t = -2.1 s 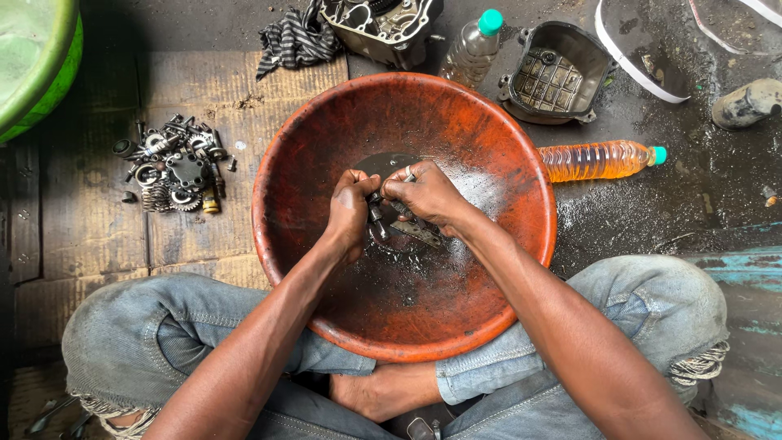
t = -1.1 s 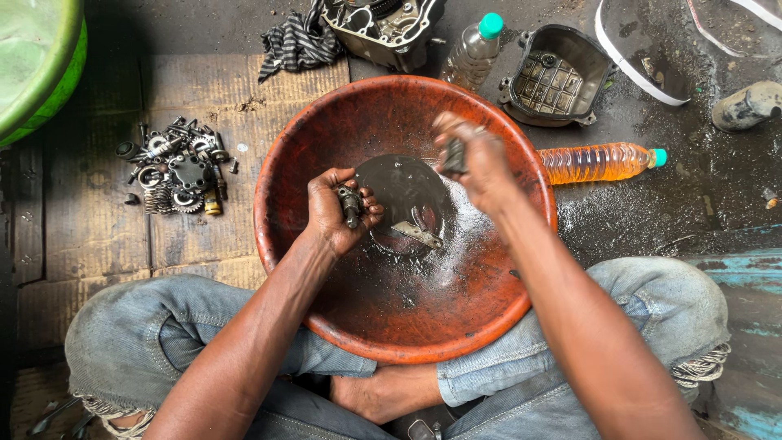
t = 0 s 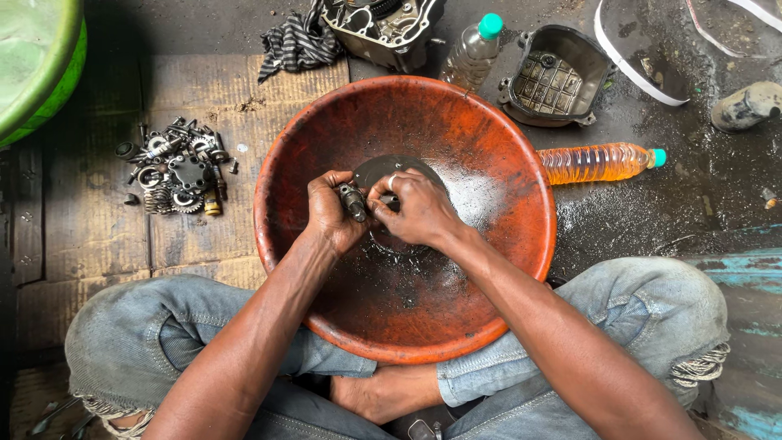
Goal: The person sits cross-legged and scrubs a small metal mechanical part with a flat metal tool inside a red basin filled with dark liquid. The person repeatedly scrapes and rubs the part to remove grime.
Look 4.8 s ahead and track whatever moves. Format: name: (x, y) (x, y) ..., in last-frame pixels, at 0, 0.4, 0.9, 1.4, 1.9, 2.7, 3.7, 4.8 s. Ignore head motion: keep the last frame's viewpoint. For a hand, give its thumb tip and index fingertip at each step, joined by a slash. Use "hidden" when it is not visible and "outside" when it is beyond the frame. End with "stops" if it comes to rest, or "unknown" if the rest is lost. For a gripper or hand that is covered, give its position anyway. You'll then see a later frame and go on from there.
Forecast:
small dark metal shaft part: (352, 202) (361, 204) (358, 212) (354, 207) (355, 210) (361, 213) (357, 206) (376, 201)
small gray piece of sandpaper: (387, 200) (392, 194) (391, 193) (387, 197) (392, 196) (479, 136) (370, 197) (394, 180)
left hand: (347, 173)/(361, 182) (356, 176)/(366, 182) (356, 179)/(365, 183) (355, 180)/(368, 184) (360, 183)/(373, 190) (367, 169)/(381, 197) (365, 182)/(372, 187) (366, 170)/(372, 178)
right hand: (376, 208)/(376, 199) (377, 203)/(376, 197) (378, 205)/(380, 204) (375, 209)/(377, 202) (382, 206)/(380, 195) (473, 112)/(467, 113) (376, 208)/(362, 186) (385, 191)/(388, 190)

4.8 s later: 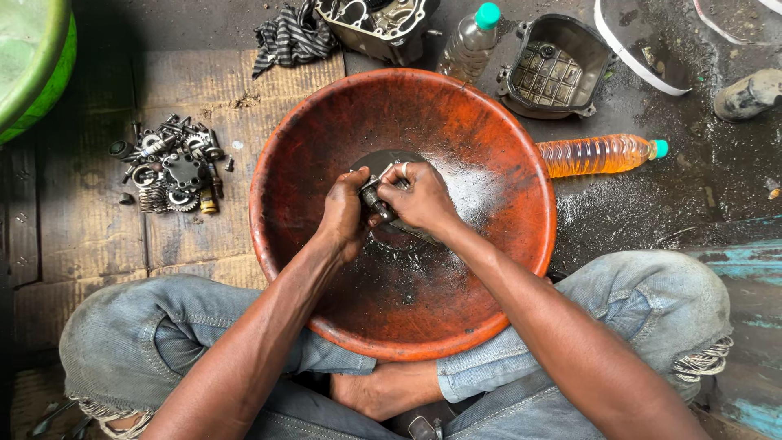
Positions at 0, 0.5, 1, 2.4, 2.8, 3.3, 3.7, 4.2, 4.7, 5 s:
small dark metal shaft part: (374, 200) (358, 211) (348, 210) (356, 213) (360, 217) (354, 211) (356, 207) stops
small gray piece of sandpaper: (391, 178) (425, 171) (384, 182) (374, 195) (383, 191) (398, 180) (369, 204) (368, 201) (380, 190) (371, 207)
left hand: (363, 169)/(369, 177) (364, 173)/(369, 188) (339, 177)/(348, 183) (345, 186)/(350, 190) (351, 180)/(361, 192) (341, 177)/(345, 188) (353, 182)/(355, 186) (350, 182)/(359, 185) stops
right hand: (382, 190)/(385, 189) (440, 180)/(429, 177) (401, 196)/(394, 192) (370, 203)/(384, 179) (395, 195)/(397, 174) (398, 189)/(411, 185) (367, 202)/(382, 184) (366, 204)/(376, 185) (374, 198)/(392, 175) (372, 208)/(384, 189)

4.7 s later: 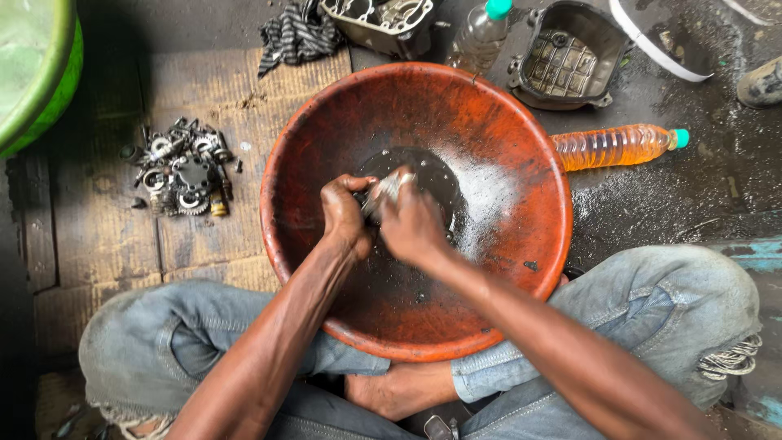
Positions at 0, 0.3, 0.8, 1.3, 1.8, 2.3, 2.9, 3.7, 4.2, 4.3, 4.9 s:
small dark metal shaft part: (368, 208) (362, 205) (360, 205) (360, 206) (363, 216) (368, 213) (368, 218) (369, 213) (357, 213) (358, 213) (344, 220)
small gray piece of sandpaper: (386, 192) (377, 209) (377, 216) (373, 207) (373, 210) (377, 201) (381, 218) (386, 214) (409, 154) (413, 167) (418, 180)
left hand: (358, 184)/(363, 184) (360, 184)/(366, 184) (352, 179)/(362, 181) (352, 178)/(361, 180) (359, 185)/(367, 184) (361, 188)/(380, 173) (364, 187)/(371, 183) (361, 188)/(364, 185) (343, 183)/(359, 180) (344, 180)/(356, 181) (335, 179)/(341, 185)
right hand: (380, 200)/(398, 176) (378, 210)/(390, 191) (382, 228)/(382, 190) (391, 210)/(376, 189) (403, 204)/(375, 196) (409, 200)/(381, 189) (414, 198)/(381, 194) (415, 199)/(388, 188) (422, 164)/(419, 146) (429, 175)/(432, 146) (452, 220)/(434, 215)

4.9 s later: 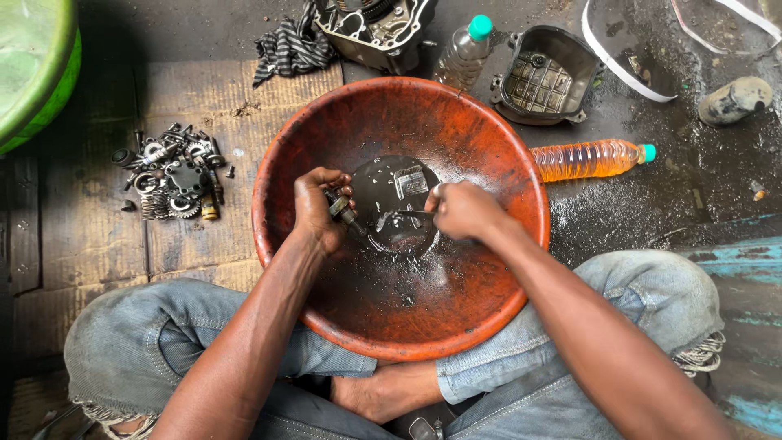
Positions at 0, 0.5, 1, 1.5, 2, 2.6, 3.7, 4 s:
small dark metal shaft part: (343, 211) (366, 193) (360, 187) (366, 192) (365, 199) (364, 196) (371, 199) (371, 201)
flat metal scraper blade: (413, 214) (415, 157) (425, 136) (407, 146) (389, 155) (389, 158) (398, 151) (396, 159)
left hand: (336, 173)/(341, 178) (395, 187)/(395, 190) (390, 171)/(389, 186) (359, 163)/(365, 157) (360, 174)/(362, 168) (359, 171)/(360, 167) (356, 179)/(359, 174) (358, 179)/(360, 174)
right hand: (445, 215)/(428, 210) (412, 170)/(406, 165) (421, 147)/(418, 147) (388, 168)/(386, 165) (374, 184)/(374, 180) stops

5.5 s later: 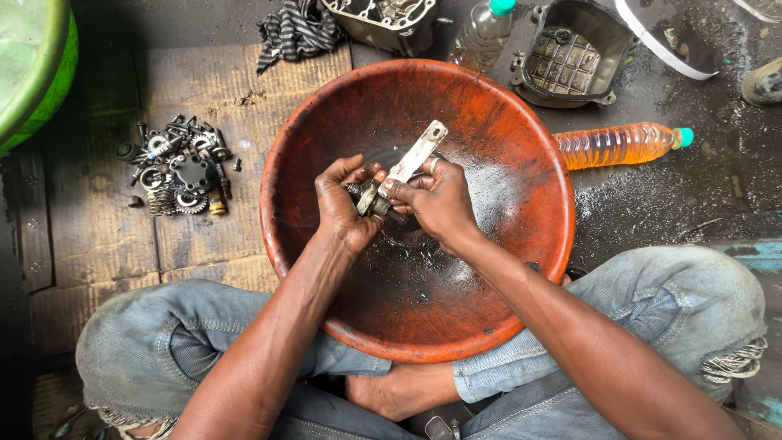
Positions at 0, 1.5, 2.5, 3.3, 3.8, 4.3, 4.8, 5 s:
small dark metal shaft part: (371, 199) (368, 197) (395, 192) (394, 191) (390, 189) (389, 183) (387, 189) (384, 190)
flat metal scraper blade: (414, 156) (409, 159) (430, 154) (430, 150) (429, 149) (424, 151) (424, 147) (413, 153)
left hand: (357, 163)/(371, 171) (362, 172)/(359, 165) (377, 160)/(398, 167) (367, 159)/(385, 168) (373, 161)/(380, 173) (373, 159)/(384, 171) (369, 152)/(383, 170) (366, 150)/(384, 168)
right hand: (391, 187)/(391, 178) (381, 193)/(383, 184) (412, 178)/(404, 175) (416, 169)/(412, 175) (409, 175)/(406, 172) (398, 178)/(401, 182) (402, 174)/(402, 178) (398, 182)/(398, 182)

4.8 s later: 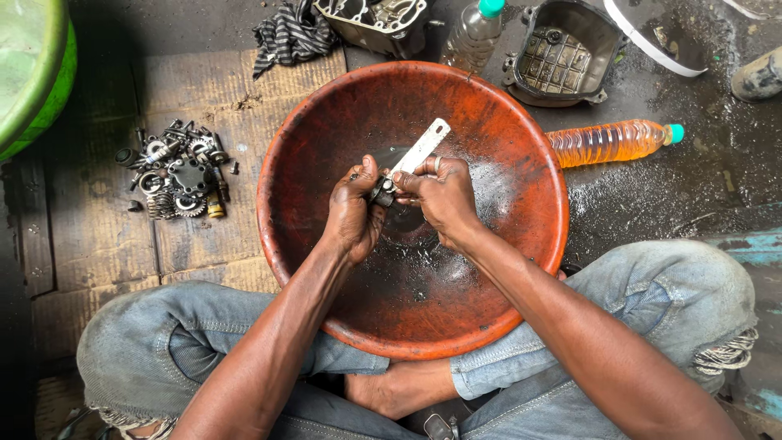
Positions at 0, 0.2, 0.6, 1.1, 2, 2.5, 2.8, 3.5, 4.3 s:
flat metal scraper blade: (418, 150) (408, 156) (415, 153) (408, 159) (414, 154) (419, 149) (413, 156) (417, 151) (432, 165)
left hand: (364, 155)/(378, 172) (362, 153)/(379, 171) (359, 156)/(374, 174) (365, 157)/(374, 174) (355, 161)/(374, 172) (358, 164)/(378, 173) (354, 164)/(372, 173) (362, 161)/(381, 157) (373, 169)/(380, 167)

